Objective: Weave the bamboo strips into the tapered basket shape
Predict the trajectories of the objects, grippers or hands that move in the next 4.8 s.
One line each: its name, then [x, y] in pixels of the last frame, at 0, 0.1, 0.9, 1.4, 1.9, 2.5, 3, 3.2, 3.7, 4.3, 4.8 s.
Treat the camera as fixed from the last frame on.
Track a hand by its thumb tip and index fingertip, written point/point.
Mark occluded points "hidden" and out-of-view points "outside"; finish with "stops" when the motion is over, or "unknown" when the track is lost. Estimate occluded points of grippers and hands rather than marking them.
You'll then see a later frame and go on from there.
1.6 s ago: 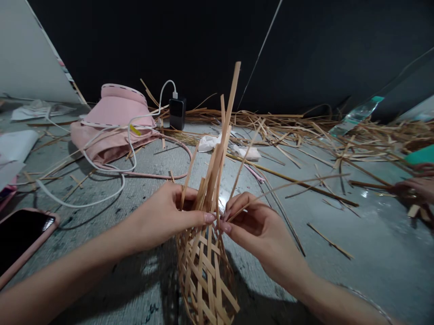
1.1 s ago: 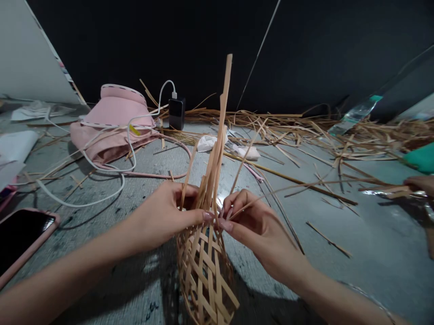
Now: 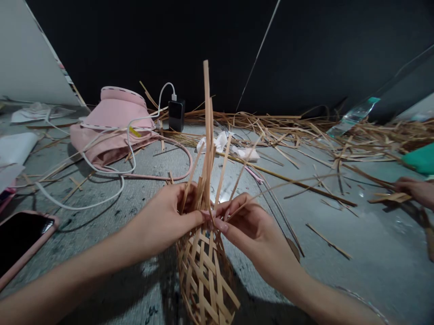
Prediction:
left hand: [213, 213]/[205, 212] [212, 214]/[204, 214] [216, 225]/[216, 217] [223, 211]/[211, 212] [223, 218]/[211, 214] [219, 219]/[210, 211] [214, 221]/[205, 216] [216, 216]/[204, 214] [219, 217]/[208, 214] [222, 213]/[216, 221] [220, 212]/[220, 210]
right hand: [215, 216]/[228, 217] [214, 217]/[229, 219] [213, 222]/[215, 218] [214, 218]/[215, 220] [210, 226]/[218, 221] [209, 221]/[219, 218] [209, 225]/[218, 218] [212, 220]/[221, 216] [209, 227]/[219, 219] [210, 224]/[216, 220] [222, 221]/[219, 220]

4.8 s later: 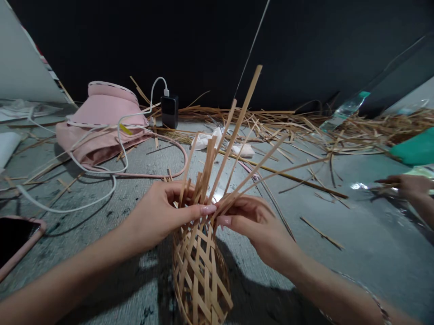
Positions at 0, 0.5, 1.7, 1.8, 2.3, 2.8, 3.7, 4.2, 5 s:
left hand: [214, 209]/[214, 208] [214, 207]/[210, 213] [213, 204]/[202, 189] [213, 202]/[207, 199] [215, 204]/[209, 211] [215, 201]/[206, 208] [216, 215]/[209, 220] [212, 217]/[211, 214] [215, 208]/[205, 211]
right hand: [215, 218]/[212, 217] [209, 201]/[212, 216] [210, 200]/[214, 214] [210, 199]/[212, 213] [205, 213]/[207, 210] [206, 210]/[212, 213] [207, 210]/[208, 212] [208, 209]/[212, 210] [212, 209]/[215, 206]

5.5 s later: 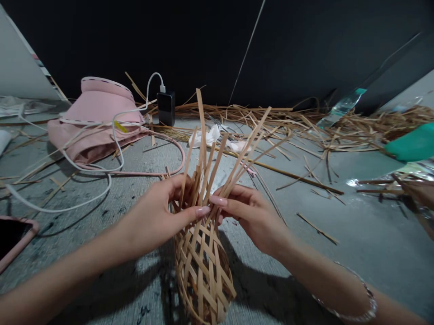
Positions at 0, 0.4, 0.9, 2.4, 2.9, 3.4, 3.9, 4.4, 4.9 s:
left hand: [210, 207]/[204, 202] [206, 203]/[199, 202] [203, 205]/[198, 203] [209, 205]/[199, 196] [216, 199]/[206, 199] [216, 197]/[204, 201] [212, 193]/[212, 201] [208, 194]/[206, 203] [209, 198]/[203, 206]
right hand: [211, 200]/[211, 203] [208, 201]/[214, 202] [210, 204]/[212, 200] [210, 200]/[207, 191] [211, 198]/[224, 179] [210, 202]/[211, 194] [209, 203]/[212, 193] [209, 202]/[212, 196] [209, 204]/[212, 197]

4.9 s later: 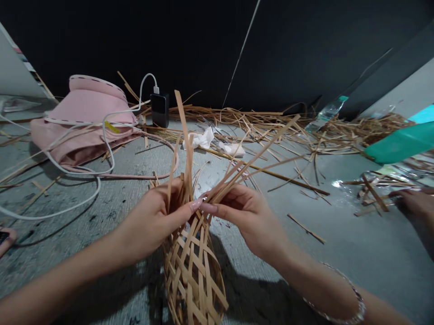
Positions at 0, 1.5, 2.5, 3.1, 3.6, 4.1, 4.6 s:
partly woven bamboo basket: [192, 247] [186, 250] [186, 250] [186, 251] [186, 250] [186, 255] [187, 258]
left hand: [201, 202]/[195, 210] [199, 208]/[197, 211] [200, 207]/[191, 213] [200, 207]/[191, 213] [201, 207]/[192, 196] [203, 205]/[198, 209] [199, 220]/[193, 217]
right hand: [201, 208]/[204, 200] [200, 206]/[202, 201] [203, 206]/[204, 201] [202, 208]/[202, 199] [205, 206]/[205, 199] [194, 226]/[211, 204] [194, 225]/[214, 207]

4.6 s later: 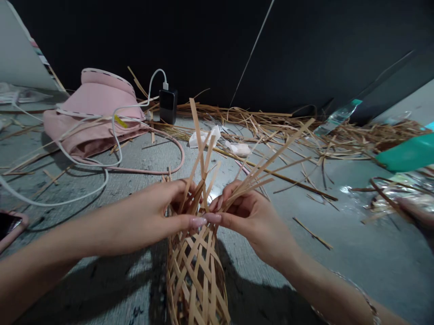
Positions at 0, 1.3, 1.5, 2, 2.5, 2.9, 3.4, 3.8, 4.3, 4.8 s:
left hand: [208, 215]/[201, 213] [210, 214]/[201, 216] [211, 212]/[201, 215] [207, 217]/[205, 212] [208, 217]/[204, 214] [208, 217]/[205, 217] [212, 207]/[201, 216] [212, 215]/[207, 220] [213, 216]/[205, 223] [210, 214]/[205, 225]
right hand: [204, 221]/[223, 204] [209, 214]/[227, 200] [214, 210]/[227, 200] [212, 212]/[225, 200] [212, 217]/[228, 201] [214, 214]/[232, 204] [211, 215]/[230, 208] [209, 215]/[226, 207] [208, 218]/[222, 211] [209, 217]/[218, 211]

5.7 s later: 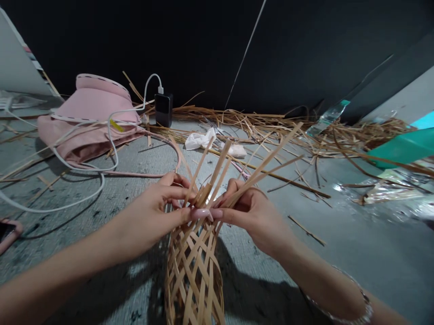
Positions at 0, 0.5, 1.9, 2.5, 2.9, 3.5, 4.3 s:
left hand: [206, 209]/[202, 221] [206, 213]/[208, 217] [209, 208]/[205, 206] [206, 212]/[206, 210] [204, 210]/[197, 206] [200, 205]/[188, 206] [202, 204]/[193, 203]
right hand: [206, 219]/[223, 209] [210, 205]/[216, 203] [211, 196]/[216, 194] [207, 210]/[221, 198] [209, 208]/[225, 199] [208, 207]/[203, 197] [209, 205]/[209, 196]

